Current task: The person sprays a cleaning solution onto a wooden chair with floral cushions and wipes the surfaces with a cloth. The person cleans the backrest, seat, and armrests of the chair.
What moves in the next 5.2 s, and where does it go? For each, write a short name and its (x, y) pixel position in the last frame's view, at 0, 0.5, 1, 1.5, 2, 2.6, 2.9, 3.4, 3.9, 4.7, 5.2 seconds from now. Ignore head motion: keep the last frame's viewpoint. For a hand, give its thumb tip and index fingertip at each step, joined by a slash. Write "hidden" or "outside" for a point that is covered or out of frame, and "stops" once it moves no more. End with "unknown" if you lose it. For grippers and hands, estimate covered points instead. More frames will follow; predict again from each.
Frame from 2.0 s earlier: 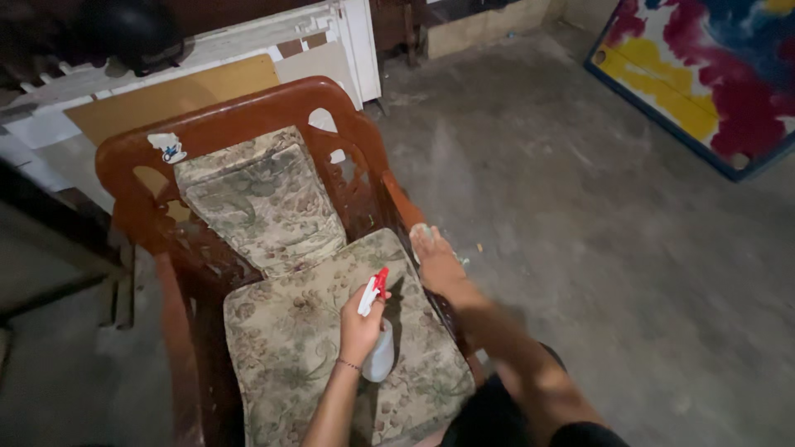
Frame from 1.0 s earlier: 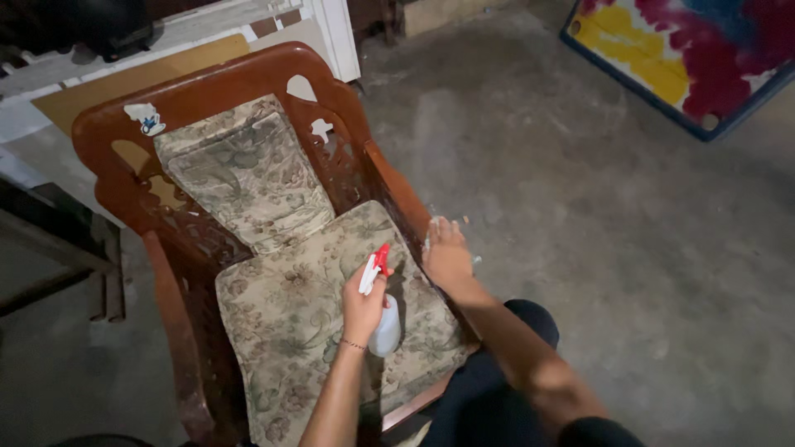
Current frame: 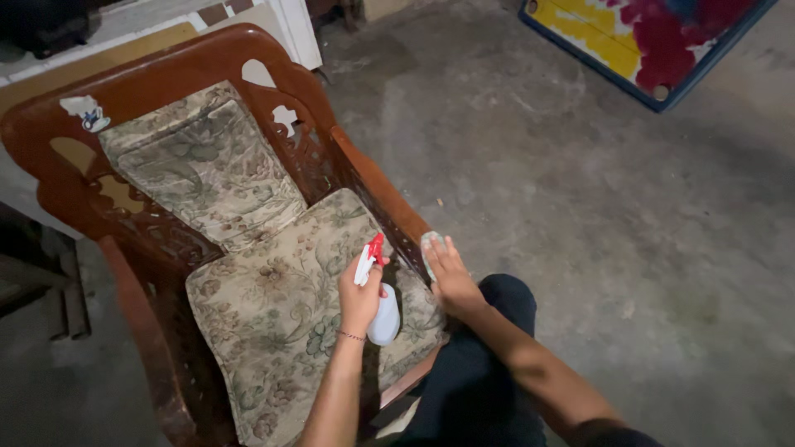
pale green cleaning cloth: (434, 251) (427, 239) (430, 231) (434, 245) (430, 254) (431, 253) (437, 251) (435, 260) (437, 263) (431, 252) (428, 258)
left hand: (376, 266)/(379, 251) (377, 269)/(379, 255) (383, 269)/(386, 255) (388, 268)/(391, 259) (384, 275)/(390, 262) (385, 277)/(389, 262) stops
right hand: (435, 282)/(425, 244) (411, 265)/(406, 233) (415, 251)/(420, 217) (434, 273)/(430, 234) (429, 283)/(421, 248) (422, 275)/(410, 247) (440, 274)/(435, 237) (436, 283)/(431, 250) (444, 287)/(433, 258) (418, 267)/(430, 237) (422, 286)/(418, 252)

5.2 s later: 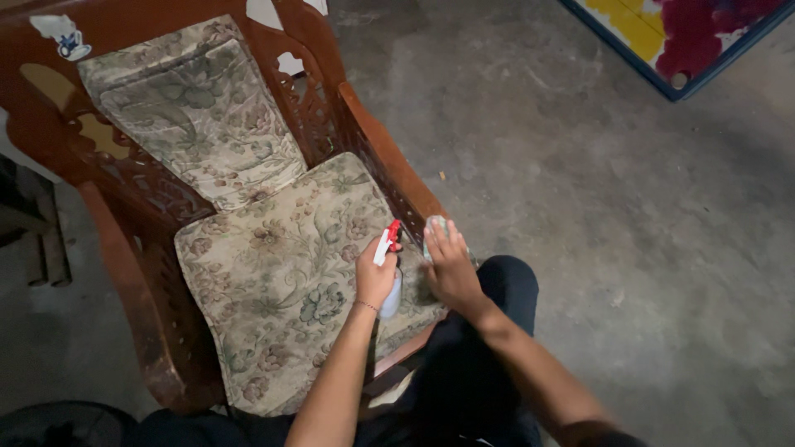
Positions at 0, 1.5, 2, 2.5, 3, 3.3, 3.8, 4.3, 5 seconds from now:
pale green cleaning cloth: (439, 236) (432, 212) (436, 215) (439, 221) (416, 185) (417, 193) (439, 221) (441, 224) (425, 194)
right hand: (429, 264)/(429, 229) (429, 236)/(422, 209) (425, 229)/(436, 197) (433, 240)/(441, 211) (405, 199)/(406, 167) (415, 218)/(401, 188) (435, 253)/(429, 221) (431, 249)/(431, 220) (413, 211)/(412, 184)

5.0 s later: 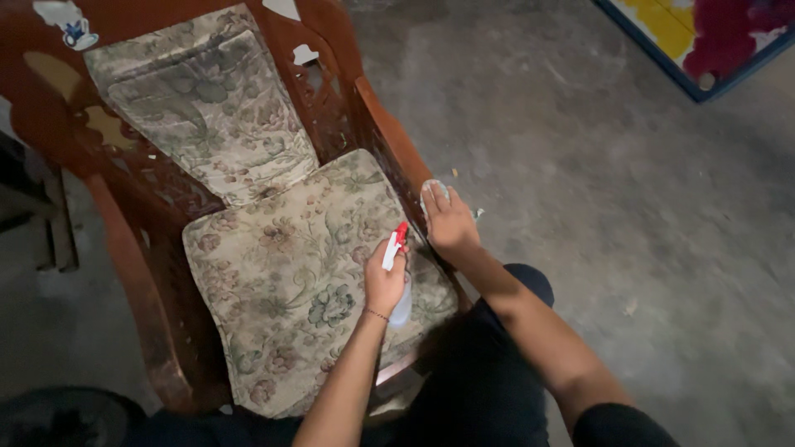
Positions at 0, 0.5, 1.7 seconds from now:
white spray bottle with red nozzle: (400, 277) (389, 263) (367, 224)
pale green cleaning cloth: (440, 199) (430, 181) (408, 142)
left hand: (399, 253)/(405, 247) (389, 237)/(393, 230) (365, 201)/(365, 191)
right hand: (427, 215)/(427, 188) (419, 199)/(415, 171) (400, 159)/(391, 131)

